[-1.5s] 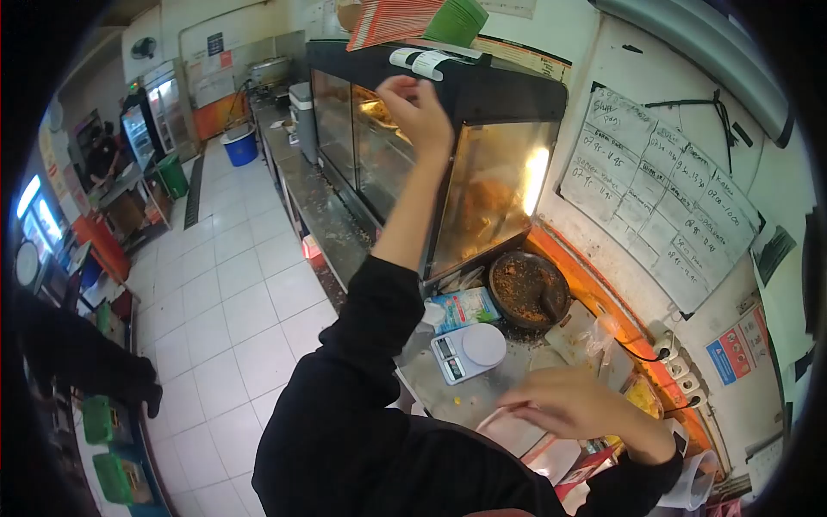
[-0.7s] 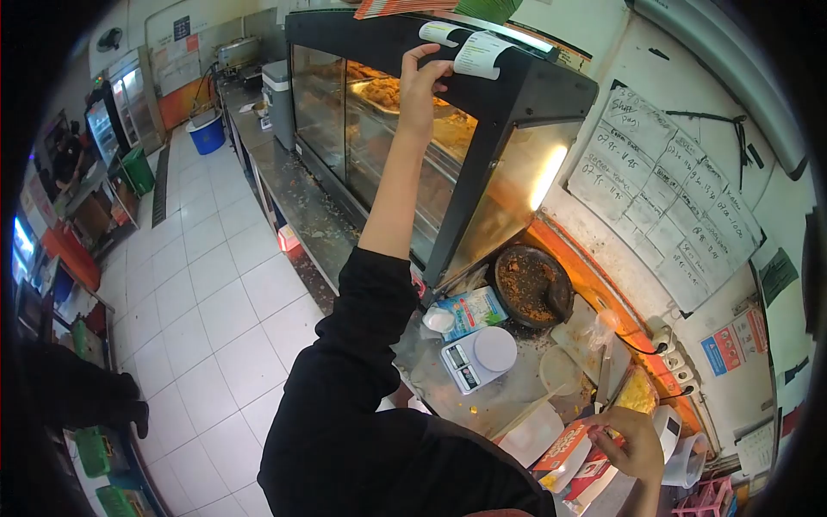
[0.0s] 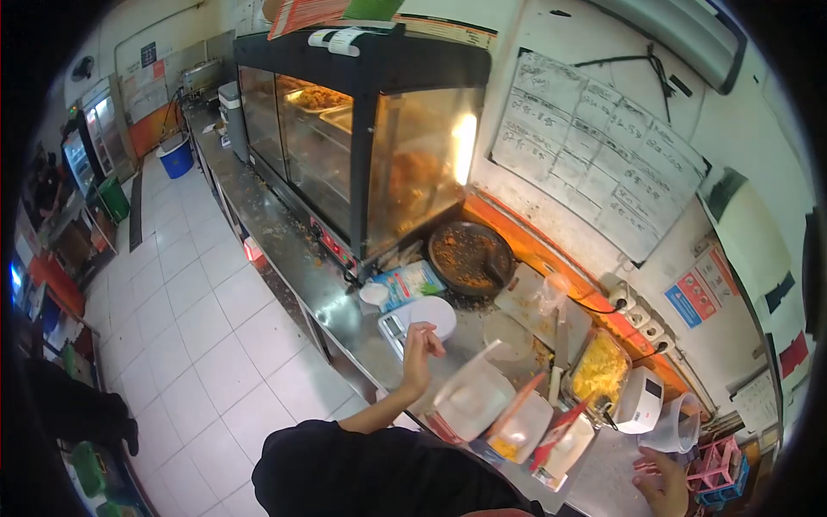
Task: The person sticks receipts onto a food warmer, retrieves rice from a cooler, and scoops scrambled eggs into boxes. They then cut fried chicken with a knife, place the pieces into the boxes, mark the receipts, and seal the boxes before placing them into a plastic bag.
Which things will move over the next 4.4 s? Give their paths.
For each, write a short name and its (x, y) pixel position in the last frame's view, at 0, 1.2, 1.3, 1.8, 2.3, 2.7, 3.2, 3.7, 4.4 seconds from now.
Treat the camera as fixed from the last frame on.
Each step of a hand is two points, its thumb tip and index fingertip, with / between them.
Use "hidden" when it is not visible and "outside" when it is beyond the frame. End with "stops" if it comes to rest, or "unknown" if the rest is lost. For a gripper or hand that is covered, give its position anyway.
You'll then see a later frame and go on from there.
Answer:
green sauce packet: hidden hidden hidden hidden (698, 422) outside hidden hidden hidden
left hand: (415, 330)/(440, 332) (574, 492)/(575, 482) (572, 510)/(580, 496) outside/(575, 511) outside/(545, 516) outside outside (420, 402)/(414, 388) (338, 330)/(335, 320)
right hand: (639, 478)/(643, 452) (654, 429)/(656, 424) (653, 428)/(655, 423) (667, 426)/(664, 420) (699, 420)/(695, 416) outside (509, 496)/(520, 458) (491, 426)/(500, 399) (551, 286)/(555, 277)

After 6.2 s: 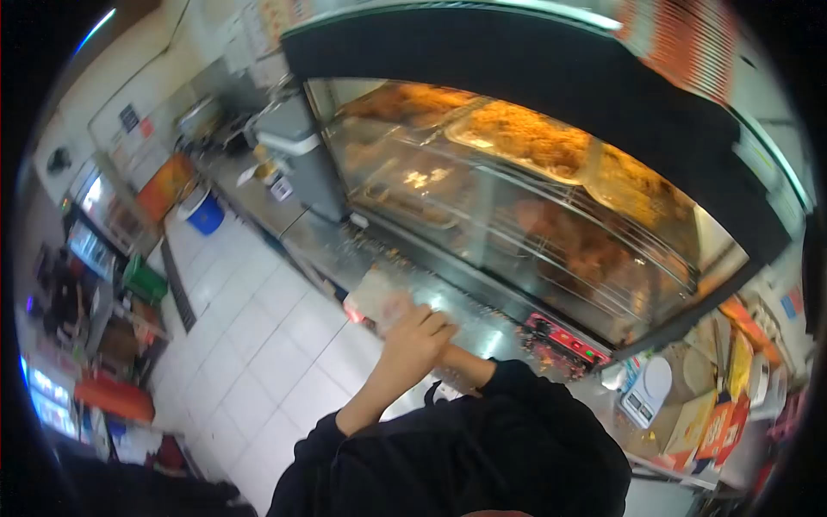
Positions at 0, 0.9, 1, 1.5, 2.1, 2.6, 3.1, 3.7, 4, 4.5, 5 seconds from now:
sliding glass warmer door: (413, 168) (413, 168) (413, 168) (497, 187) (513, 187) (522, 179) (542, 222) (417, 158) hidden hidden hidden
fried chicken cutlet: hidden hidden hidden hidden (440, 101) (467, 95) (405, 218) (676, 458) (763, 374) (722, 330) (723, 322)
round translucent plastic lid: (698, 371) (698, 371) (698, 371) (698, 371) (698, 371) (698, 371) (698, 371) (698, 371) (698, 371) (696, 367) (681, 365)
left hand: (444, 338)/(449, 328) (321, 233)/(315, 211) (323, 181)/(306, 160) (437, 209)/(435, 190) (445, 238)/(459, 221) (450, 236)/(465, 225) (467, 238)/(467, 217) (441, 242)/(429, 224) (642, 406)/(653, 401) (693, 383)/(696, 380) (687, 381)/(688, 379)
right hand: (400, 277)/(383, 269) (371, 161)/(347, 152) (370, 160)/(361, 130) (299, 152)/(300, 126) (454, 98)/(464, 92) (487, 92)/(498, 95) (461, 265)/(433, 221) (681, 467)/(688, 447) (757, 383)/(770, 375) (720, 331)/(719, 321) (727, 388)/(730, 386)

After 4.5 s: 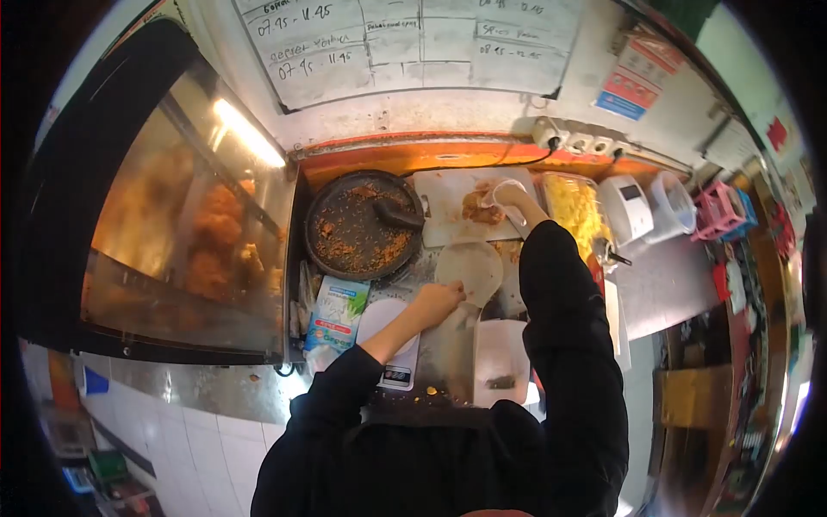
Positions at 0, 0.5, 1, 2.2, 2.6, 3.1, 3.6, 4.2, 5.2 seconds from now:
round translucent plastic lid: (469, 271) (425, 290) (402, 324) (385, 322) stops
white-handled knife: (508, 228) (508, 228) (531, 228) (489, 203) (493, 223) (492, 233) (507, 236) (516, 235) (515, 233)
left hand: (457, 306)/(462, 298) (420, 323)/(426, 318) (386, 334)/(392, 309) (525, 187)/(522, 190) (529, 202)/(527, 204) (531, 210)/(528, 212) (546, 207)/(545, 206) (557, 207)/(556, 206) (550, 201)/(548, 199)
right hand: (485, 205)/(480, 192) (551, 266)/(559, 259) (545, 261)/(553, 263) (506, 225)/(510, 241) (511, 263)/(511, 252) (512, 269)/(518, 273) (534, 264)/(528, 283) (536, 276)/(533, 280) (538, 265)/(535, 256)

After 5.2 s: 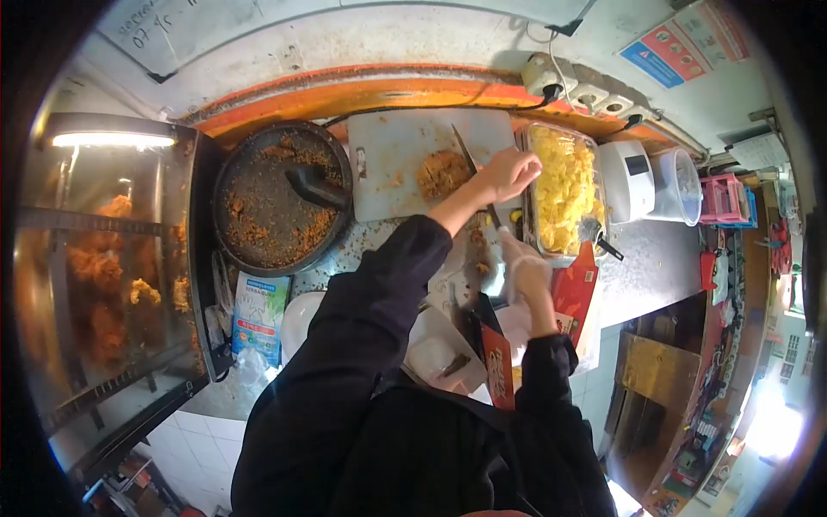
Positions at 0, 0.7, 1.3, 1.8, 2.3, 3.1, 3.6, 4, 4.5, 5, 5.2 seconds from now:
white and yellow takeaway box: (443, 352) (443, 352) (438, 379) (438, 390) stops
fried chicken cutlet: (445, 174) (440, 171) (467, 173) (554, 306) (493, 331) stops
left hand: (536, 174)/(534, 170) (217, 335)/(222, 325) (405, 428)/(413, 405) (484, 408)/(499, 403) (476, 400)/(485, 400) (459, 422)/(439, 433) (424, 422)/(366, 367) (436, 398)/(402, 352) outside/(237, 510) unknown
right hand: (506, 254)/(504, 239) (427, 181)/(459, 144) (454, 179)/(449, 155) (535, 314)/(540, 297) (519, 340)/(518, 335) (433, 466)/(466, 443) (453, 475)/(451, 457) (537, 419)/(547, 406) (530, 414)/(529, 408) (520, 424)/(520, 413) (519, 426)/(519, 417)

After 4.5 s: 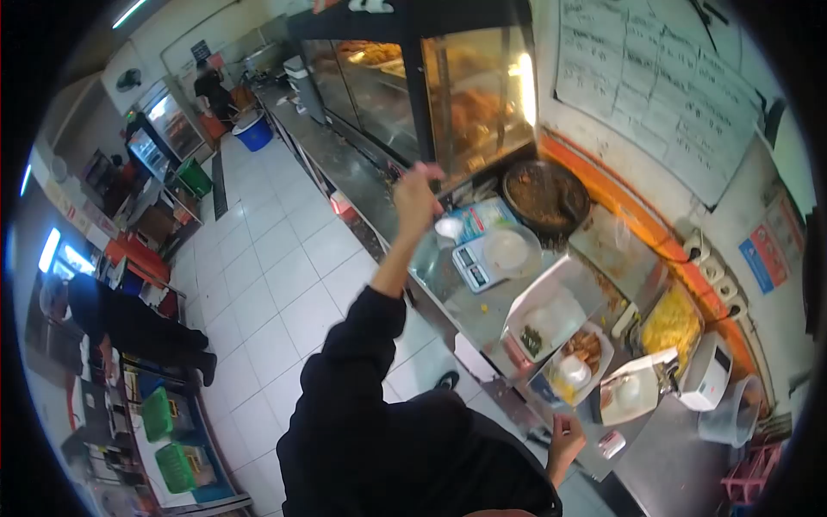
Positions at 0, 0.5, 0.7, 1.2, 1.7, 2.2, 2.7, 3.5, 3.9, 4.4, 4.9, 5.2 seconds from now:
orange takeaway box: (574, 367) (574, 367) (574, 367) (574, 367) (574, 367) (578, 360) (549, 412) outside outside outside stops
printed order receipt: (377, 5) (372, 2) (416, 51) (563, 329) hidden hidden hidden hidden hidden (710, 493) outside outside
small curled receipt: (611, 445) (611, 445) (611, 445) (615, 446) (632, 405) hidden hidden hidden hidden hidden hidden hidden
left hand: (424, 167)/(437, 178) outside/(355, 8) outside/(370, 1) (552, 321)/(563, 320) (631, 381)/(633, 361) (576, 334)/(569, 333) (546, 404)/(552, 393) outside outside (701, 502)/(706, 484) outside outside
right hand: (559, 420)/(563, 413) (539, 430)/(549, 418) (535, 433)/(544, 424) (605, 435)/(608, 439) (644, 416)/(655, 415) (571, 394)/(567, 392) (555, 439)/(552, 430) outside outside outside outside outside

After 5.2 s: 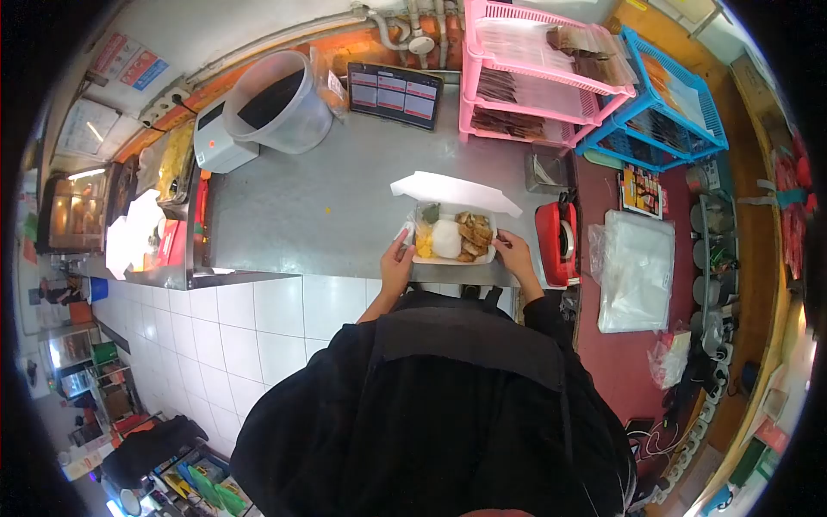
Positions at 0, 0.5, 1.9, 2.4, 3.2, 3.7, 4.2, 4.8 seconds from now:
orange takeaway box: (454, 230) (454, 231) (432, 251) stops
printed order receipt: (406, 238) (407, 232) (364, 255) (367, 253) (358, 259) (348, 259) (339, 276) (335, 279)
black pen: hidden hidden hidden (558, 194) (512, 239) (497, 249) (391, 339) (554, 299)
left hand: (415, 248)/(407, 229) (414, 235)/(404, 221) (372, 266)/(355, 237) (382, 281)/(349, 231) (386, 295)/(339, 229) (379, 289)/(323, 227) (372, 312)/(318, 257) (366, 299)/(315, 249)
right hand: (494, 240)/(496, 230) (492, 240)/(495, 229) (550, 152)/(542, 153) (558, 200)/(568, 192) (545, 210)/(542, 205) (496, 259)/(497, 240) (351, 330)/(356, 317) (535, 277)/(531, 253)

